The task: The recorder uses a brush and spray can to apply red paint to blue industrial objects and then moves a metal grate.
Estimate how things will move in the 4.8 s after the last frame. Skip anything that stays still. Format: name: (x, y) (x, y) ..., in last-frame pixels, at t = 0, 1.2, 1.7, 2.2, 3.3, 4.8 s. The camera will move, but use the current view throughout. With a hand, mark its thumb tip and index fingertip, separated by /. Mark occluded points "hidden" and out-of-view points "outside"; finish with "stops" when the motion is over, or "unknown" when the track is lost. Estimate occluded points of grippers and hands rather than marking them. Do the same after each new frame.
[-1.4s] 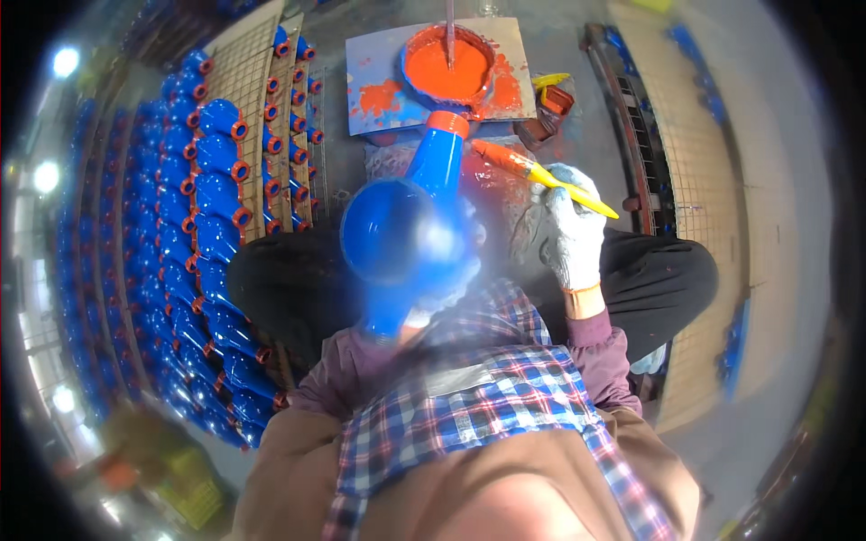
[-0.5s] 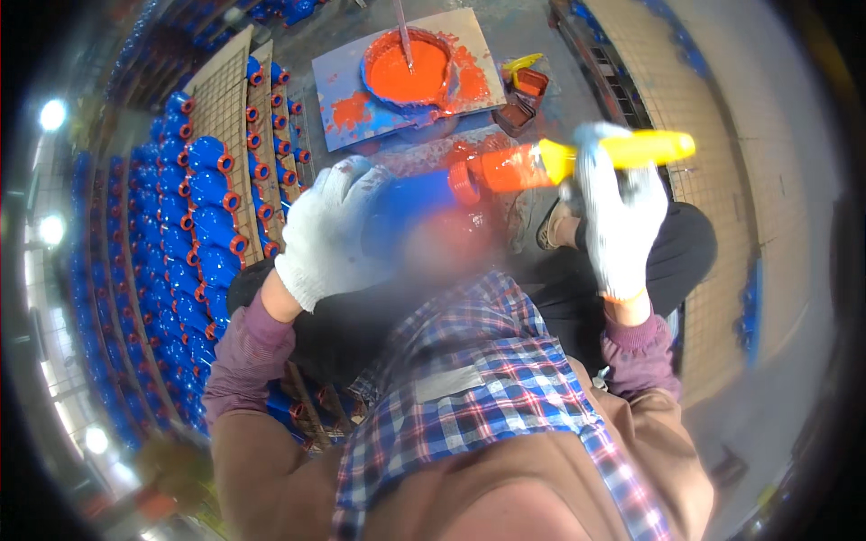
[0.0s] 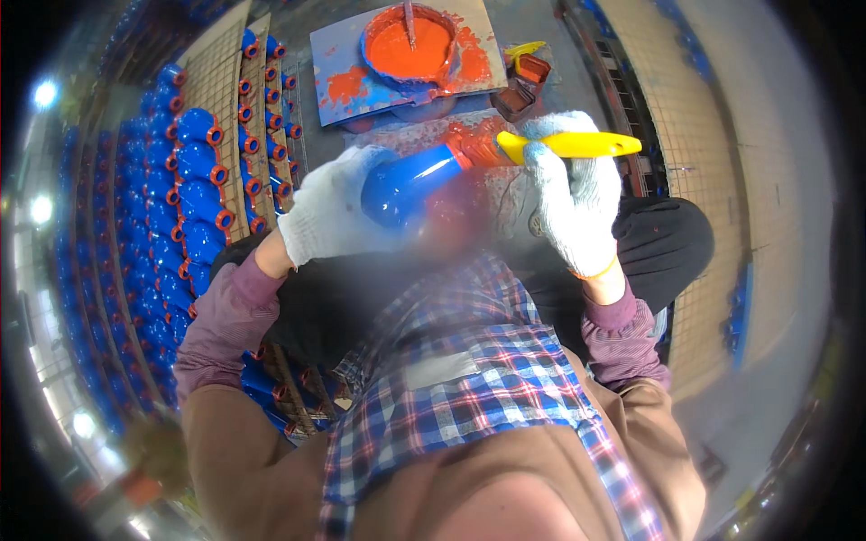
yellow-handled paintbrush: (530, 147) (546, 91) (462, 44) (492, 55) (487, 103) (463, 146)
blue metal valve housing: (399, 192) (366, 141) (331, 140) (368, 141) (403, 174) (379, 127)
left hand: (399, 225)/(389, 162) (302, 104)/(368, 101) (290, 116)/(335, 109) (379, 180)/(356, 106) (399, 194)/(404, 154) (334, 89)/(366, 88)
right hand: (529, 149)/(532, 127) (567, 76)/(555, 89) (456, 42)/(471, 40) (495, 43)/(501, 51) (498, 96)/(489, 80) (467, 176)/(458, 149)

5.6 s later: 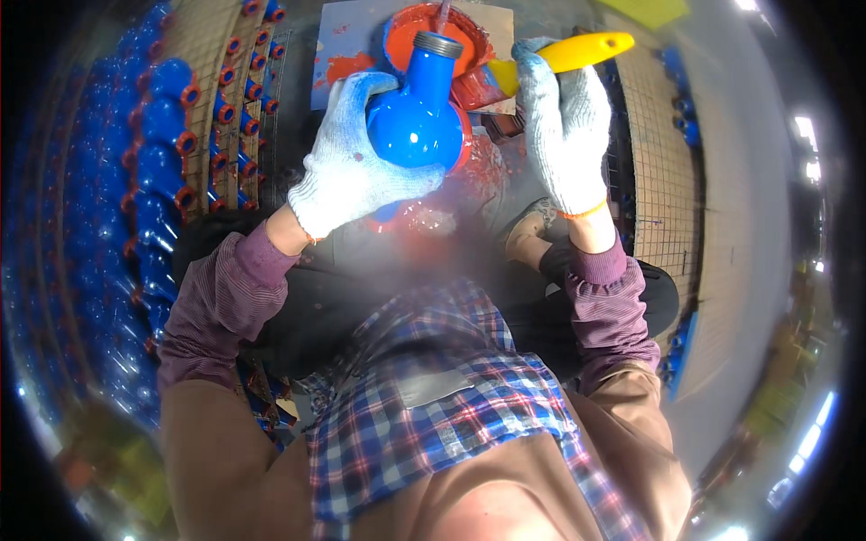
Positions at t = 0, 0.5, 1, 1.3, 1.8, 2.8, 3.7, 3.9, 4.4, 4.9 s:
yellow-handled paintbrush: (521, 73) (510, 165) (485, 186) (563, 158) (516, 83) (537, 152) (533, 151) (576, 174) (631, 212) (580, 193)
blue metal valve housing: (415, 130) (401, 129) (389, 121) (397, 133) (427, 177) (416, 190) (392, 200) (423, 211) (446, 215) (430, 201)
left hand: (431, 173)/(390, 85) (417, 121)/(373, 95) (342, 71)/(400, 88) (352, 80)/(415, 97) (417, 199)/(434, 140) (429, 211)/(426, 156) (384, 176)/(460, 174) (425, 270)/(423, 128) (444, 262)/(458, 152) (423, 227)/(443, 154)
right hand: (523, 66)/(524, 52) (498, 169)/(509, 151) (487, 222)/(481, 197) (579, 172)/(578, 150) (520, 61)/(521, 74) (542, 155)/(542, 136) (541, 167)/(545, 145) (579, 191)/(589, 171) (632, 225)/(652, 203) (577, 203)/(597, 176)

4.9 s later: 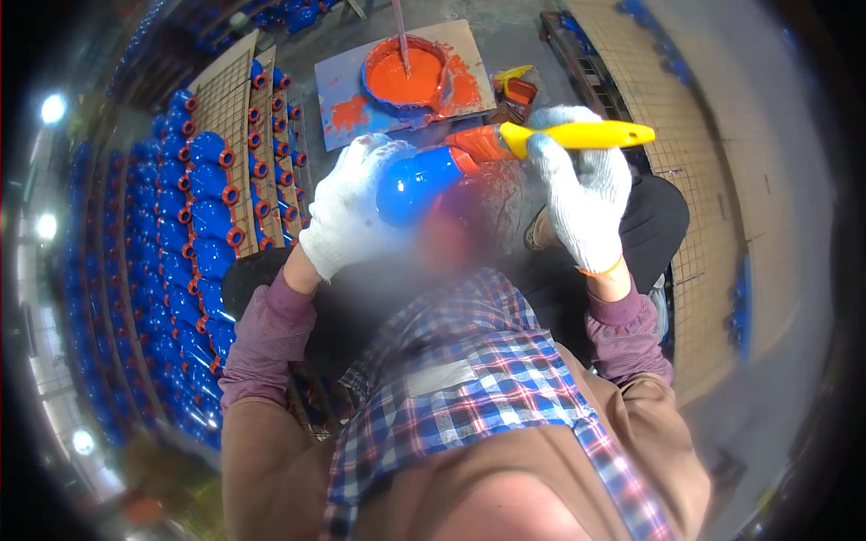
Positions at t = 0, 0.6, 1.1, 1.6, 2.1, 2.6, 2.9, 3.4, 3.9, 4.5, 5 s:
yellow-handled paintbrush: (528, 139) (566, 131) (597, 109) (554, 79) (469, 45) (468, 54) (451, 43) (541, 37) (718, 267) (731, 286) (722, 237)
blue metal valve housing: (413, 193) (409, 202) (397, 173) (336, 121) (263, 96) (217, 117) (218, 128) hidden hidden hidden hidden
left hand: (416, 219)/(409, 150) (424, 242)/(408, 157) (391, 163)/(380, 136) (283, 109)/(329, 92) (256, 82)/(254, 91) (227, 99)/(209, 112) (225, 112)/(204, 124) (233, 122)/(227, 123) (244, 193)/(232, 198) (216, 245)/(214, 244) (238, 219)/(233, 212)
right hand: (530, 150)/(538, 118) (573, 149)/(580, 110) (605, 124)/(612, 92) (567, 100)/(571, 70) (480, 54)/(475, 40) (481, 57)/(479, 44) (455, 45)/(464, 36) (544, 66)/(537, 31) (707, 284)/(711, 276) (724, 292)/(731, 298) (705, 259)/(707, 252)

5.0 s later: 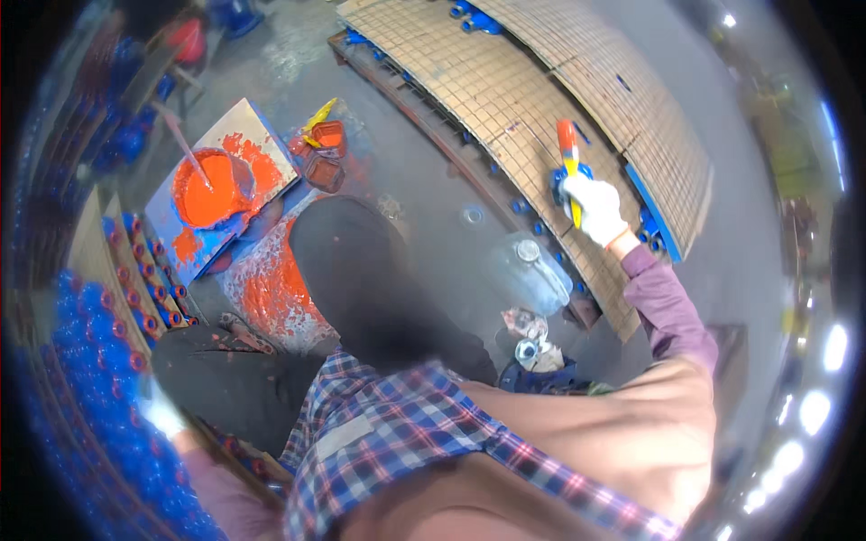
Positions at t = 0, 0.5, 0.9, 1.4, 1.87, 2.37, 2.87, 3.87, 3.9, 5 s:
yellow-handled paintbrush: (572, 170) (320, 28) (159, 216) (330, 213) (358, 241) (352, 246) (286, 224) (301, 285) (300, 285) (356, 229)
blue metal valve housing: (568, 185) (300, 304) (210, 367) (228, 352) (246, 353) (264, 356) (262, 346) (272, 352) (273, 352) (250, 356)
left hand: (152, 377)/(146, 373) (178, 242)/(189, 211) (156, 359)/(216, 330) (180, 361)/(229, 308) (214, 347)/(244, 326) (217, 351)/(246, 319) (267, 368)/(245, 318) (274, 366)/(259, 329) (270, 362)/(261, 331) (267, 419)/(243, 302)
right hand: (563, 201)/(563, 193) (360, 198)/(395, 98) (170, 244)/(166, 216) (364, 183)/(318, 196) (375, 234)/(361, 229) (358, 235)/(352, 230) (272, 207)/(286, 204) (307, 286)/(293, 275) (311, 285)/(295, 274) (368, 237)/(364, 214)

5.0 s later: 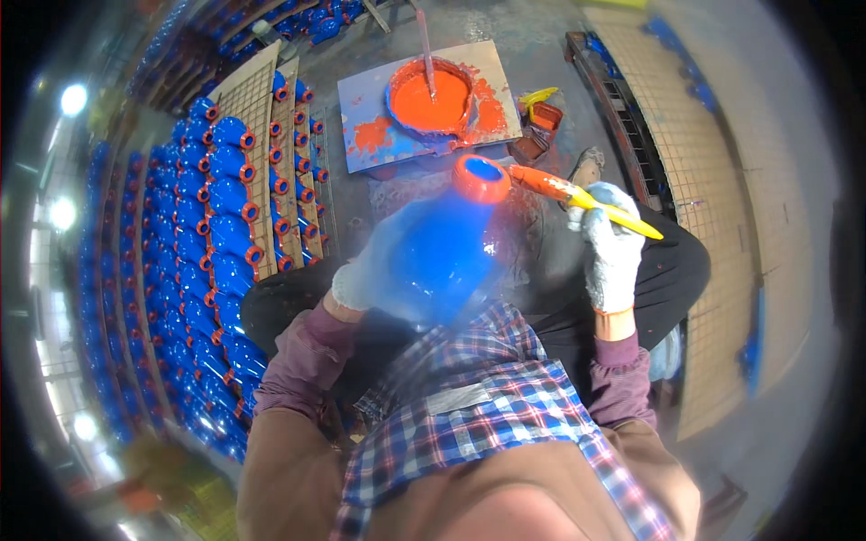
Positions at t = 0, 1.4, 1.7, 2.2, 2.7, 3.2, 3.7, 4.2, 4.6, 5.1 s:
yellow-handled paintbrush: (583, 199) (554, 195) (583, 183) (606, 178) (586, 176) (521, 101) (529, 112) (506, 161) (517, 169) (532, 223)
blue metal valve housing: (444, 254) (444, 267) (451, 237) (407, 176) (437, 233) (382, 195) (405, 203) (457, 254) (461, 250) (428, 207)
left hand: (436, 319)/(451, 206) (442, 262)/(446, 228) (397, 203)/(470, 207) (346, 169)/(421, 149) (414, 203)/(440, 194) (340, 155)/(394, 158) (424, 234)/(373, 148) (451, 296)/(477, 299) (455, 283)/(480, 283) (453, 237)/(406, 176)
right hand: (591, 210)/(595, 191) (559, 202)/(563, 182) (588, 187)/(594, 168) (616, 181)/(620, 164) (595, 172)/(595, 159) (515, 97)/(526, 94) (521, 108)/(534, 107) (508, 140)/(511, 156) (522, 156)/(521, 142) (528, 229)/(536, 213)

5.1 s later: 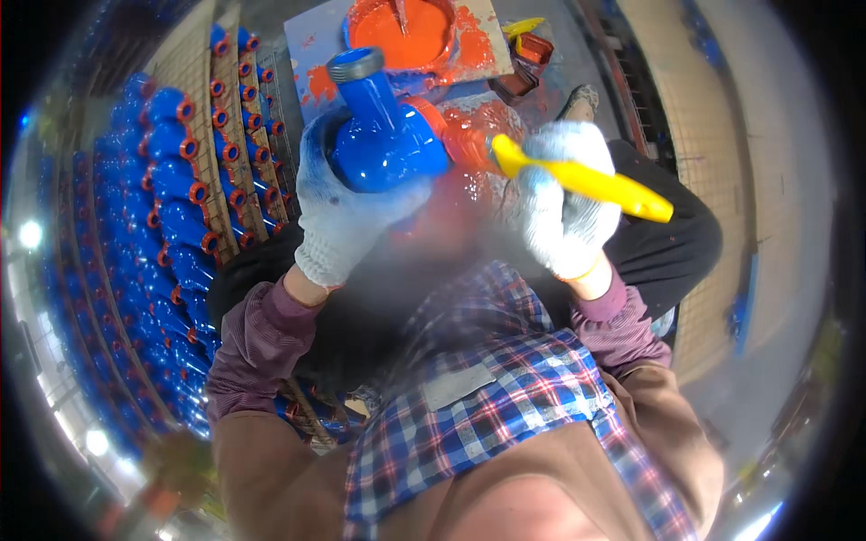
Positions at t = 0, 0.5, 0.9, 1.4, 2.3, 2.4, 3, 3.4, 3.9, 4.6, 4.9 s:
yellow-handled paintbrush: (521, 161) (495, 179) (565, 150) (511, 84) (555, 45) (527, 39) (497, 84) (522, 121) (544, 103) (602, 128) (600, 142)
blue metal valve housing: (386, 149) (382, 137) (388, 143) (408, 152) (416, 150) (425, 168) (431, 180) (426, 184) (415, 185) (429, 187) (426, 177)
left hand: (420, 181)/(354, 117) (314, 100)/(380, 92) (318, 114)/(377, 104) (416, 159)/(392, 115) (438, 176)/(409, 112) (432, 191)/(422, 128) (431, 206)/(429, 139) (443, 206)/(425, 155) (383, 168)/(443, 155) (450, 235)/(410, 116) (439, 216)/(421, 124)
right hand: (515, 168)/(525, 148) (494, 214)/(490, 195) (573, 161)/(570, 142) (524, 65)/(524, 56) (568, 29)/(565, 28) (524, 19)/(532, 30) (484, 87)/(492, 74) (523, 125)/(520, 109) (552, 115)/(548, 93) (616, 142)/(615, 123) (607, 172)/(626, 143)

